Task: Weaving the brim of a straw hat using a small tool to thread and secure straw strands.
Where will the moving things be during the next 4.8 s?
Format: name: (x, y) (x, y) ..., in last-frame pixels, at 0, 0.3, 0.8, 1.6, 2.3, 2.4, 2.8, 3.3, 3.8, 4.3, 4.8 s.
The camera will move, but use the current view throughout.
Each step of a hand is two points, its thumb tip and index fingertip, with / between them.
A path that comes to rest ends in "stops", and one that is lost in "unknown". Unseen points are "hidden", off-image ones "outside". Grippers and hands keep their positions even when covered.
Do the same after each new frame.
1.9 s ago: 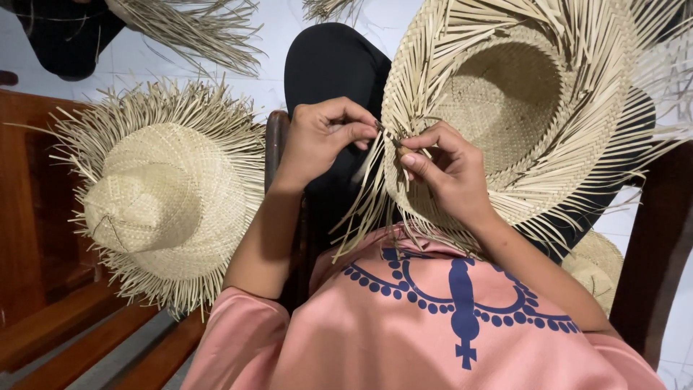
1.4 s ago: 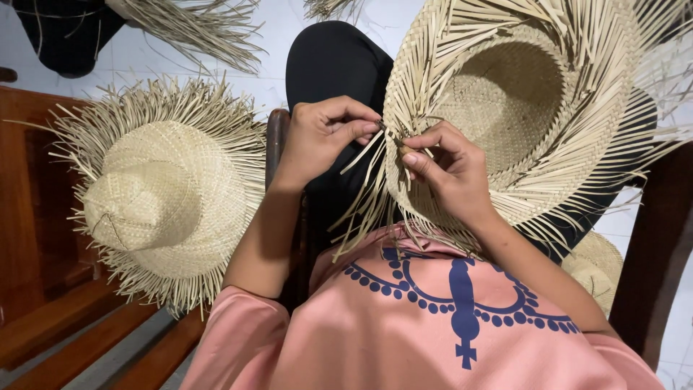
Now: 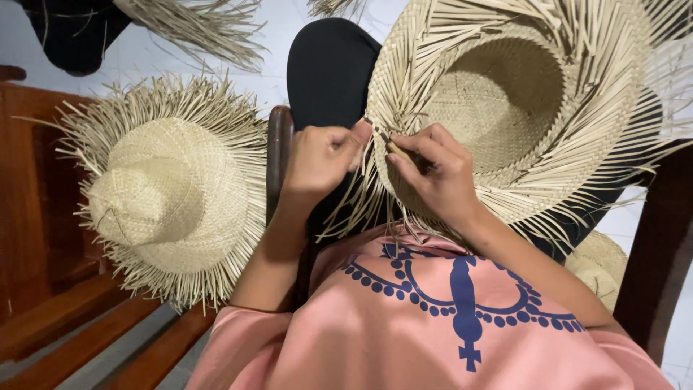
small wooden-handled metal weaving tool: (394, 148) (394, 149) (399, 163) (416, 180) (410, 174) (410, 169) (408, 170) (471, 129) (464, 112) (466, 97) (453, 92)
left hand: (372, 129)/(360, 162) (378, 139)/(381, 136) (377, 136)/(378, 134) (371, 132)/(368, 124) (377, 137)/(371, 126) (376, 136)/(372, 124) (375, 134)/(375, 125) (372, 132)/(371, 123) (374, 139)/(378, 129) stops
right hand: (390, 155)/(393, 139) (393, 157)/(393, 140) (401, 172)/(398, 158) (417, 189)/(417, 173) (400, 189)/(408, 160) (399, 183)/(404, 149) (396, 183)/(400, 156) (444, 112)/(436, 122) (433, 99)/(440, 95) (425, 94)/(426, 90) (423, 83)/(422, 92)

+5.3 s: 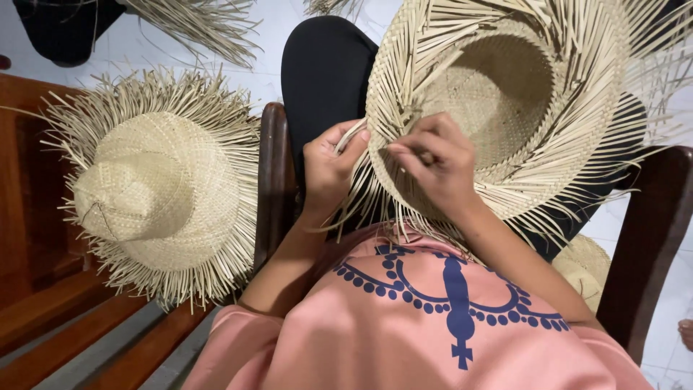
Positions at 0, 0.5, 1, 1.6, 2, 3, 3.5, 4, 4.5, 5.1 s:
small wooden-handled metal weaving tool: (423, 155) (423, 133) (421, 137) (409, 166) (409, 163) (408, 168) (405, 161) stops
left hand: (366, 134)/(367, 125) (367, 129)/(369, 122) (371, 142)/(368, 131) (374, 143)/(375, 136) (373, 141)/(377, 135) (376, 139)/(378, 141) (377, 137)/(381, 135) (373, 135)/(380, 139) (363, 133)/(368, 146) (369, 138)/(370, 155)
right hand: (387, 144)/(395, 143) (391, 132)/(401, 133) (409, 166)/(414, 113) (413, 183)/(405, 159) (415, 182)/(405, 160) (412, 176)/(406, 153) (410, 175)/(401, 151) (409, 172)/(403, 154) (402, 175)/(403, 163) (405, 171)/(405, 163)

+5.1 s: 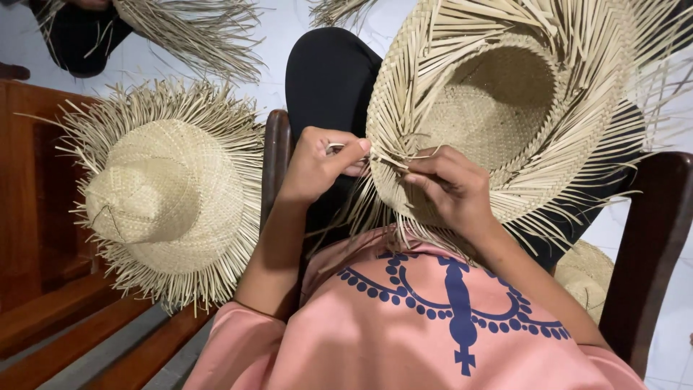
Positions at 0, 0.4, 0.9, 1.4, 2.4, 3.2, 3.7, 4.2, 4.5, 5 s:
small wooden-handled metal weaving tool: (403, 168) (398, 162) (400, 158) (401, 158) (401, 160) (394, 163) (401, 174) (416, 193) stops
left hand: (369, 144)/(371, 161) (328, 115)/(343, 105) (366, 141)/(365, 130) (368, 127)/(373, 126) (372, 122)/(379, 122) (361, 146)/(362, 175) (369, 146)/(369, 140) (362, 143)/(364, 135) (363, 144)/(364, 137) (368, 143)/(372, 135)
right hand: (405, 176)/(405, 168) (399, 174)/(402, 157) (406, 168)/(404, 152) (408, 166)/(406, 151) (396, 174)/(406, 149) (393, 174)/(392, 164) (409, 188)/(405, 170) (425, 204)/(422, 187) stops

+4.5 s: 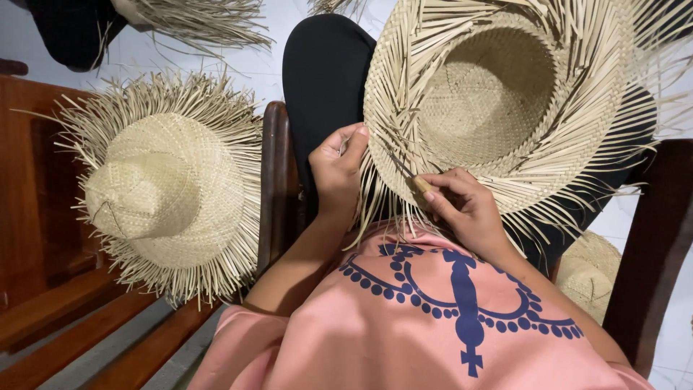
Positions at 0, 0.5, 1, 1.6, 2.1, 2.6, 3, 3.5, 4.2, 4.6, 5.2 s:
small wooden-handled metal weaving tool: (419, 183) (420, 184) (460, 182) (424, 150) (423, 149) (453, 117) (451, 105) (451, 101) (453, 96) (450, 95) (458, 95)
left hand: (361, 130)/(361, 124) (366, 129)/(369, 122) (366, 131)/(367, 123) (362, 136)/(366, 125) (371, 138)/(369, 124) (370, 144)/(366, 122) (365, 143)/(365, 121) (366, 142)/(367, 121) (370, 146)/(368, 126) (373, 148)/(368, 126) (375, 145)/(376, 129)
right hand: (427, 193)/(423, 177) (423, 194)/(421, 180) (419, 183)/(419, 179) (392, 155)/(397, 152) (390, 155)/(395, 154) (404, 111)/(413, 109) (413, 119)/(420, 104) (410, 115)/(413, 105) (408, 100)/(418, 101) (408, 94)/(422, 92) (416, 98)/(422, 96)

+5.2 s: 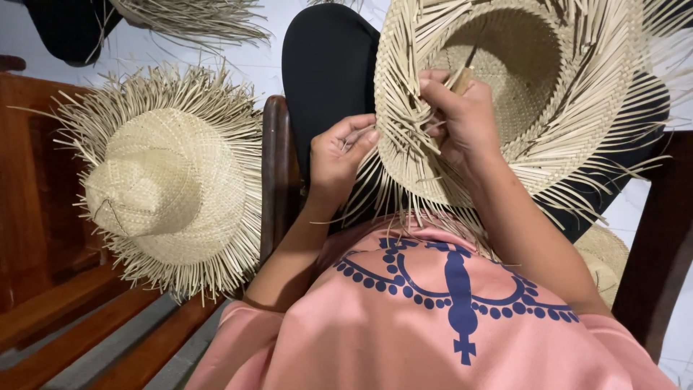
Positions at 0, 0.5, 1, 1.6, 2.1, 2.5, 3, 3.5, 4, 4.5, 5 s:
woven straw hat with partly finished brim: (505, 80) (504, 80) (501, 79) (498, 75) (492, 76) (502, 84) (502, 58) (504, 58) (501, 57) (505, 56) (502, 51)
small wooden-handled metal weaving tool: (462, 79) (462, 83) (459, 81) (455, 77) (491, 149) (437, 114) (405, 113) (400, 109) (395, 107) stops
left hand: (377, 133)/(378, 118) (375, 127)/(375, 120) (376, 134)/(375, 119) (379, 138)/(379, 133) (369, 112)/(372, 107) (366, 99)/(370, 84) (364, 97)/(370, 82) (367, 92)/(371, 85) (364, 86)/(372, 85) stops
right hand: (419, 84)/(425, 82) (416, 84)/(433, 89) (411, 88)/(420, 90) (407, 80)/(413, 77) (468, 147)/(480, 158) (441, 138)/(435, 90) (412, 135)/(399, 108) (411, 133)/(398, 103) (399, 133)/(394, 104) (400, 129)/(395, 100) (397, 130)/(390, 99)

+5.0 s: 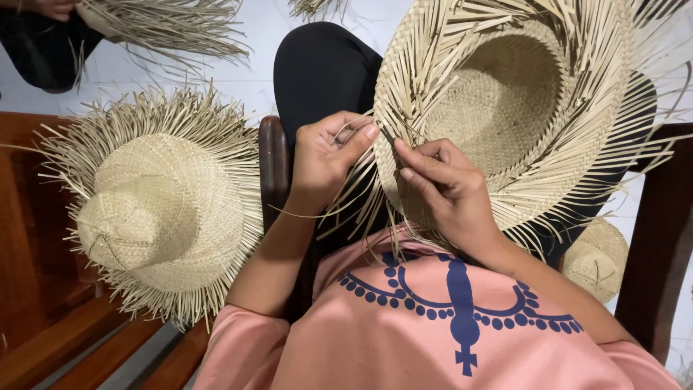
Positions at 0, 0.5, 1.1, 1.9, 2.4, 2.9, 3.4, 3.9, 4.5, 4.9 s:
small wooden-handled metal weaving tool: (398, 149) (398, 152) (397, 153) (411, 158) (407, 159) (406, 160) (407, 159) (407, 160) (393, 159) (393, 168)
left hand: (372, 127)/(377, 125) (366, 118)/(373, 120) (367, 124)/(378, 127) (338, 109)/(367, 104) (369, 130)/(371, 124) (370, 123)/(369, 124) (376, 123)/(378, 120) (375, 124)/(384, 123) (365, 145)/(368, 144) (366, 138)/(372, 135)
right hand: (403, 173)/(397, 146) (401, 173)/(396, 146) (400, 176)/(397, 149) (409, 168)/(415, 146) (406, 171)/(411, 146) (404, 172)/(408, 150) (401, 170)/(408, 150) (401, 169)/(403, 150) (392, 170)/(394, 153) (403, 172)/(390, 160)

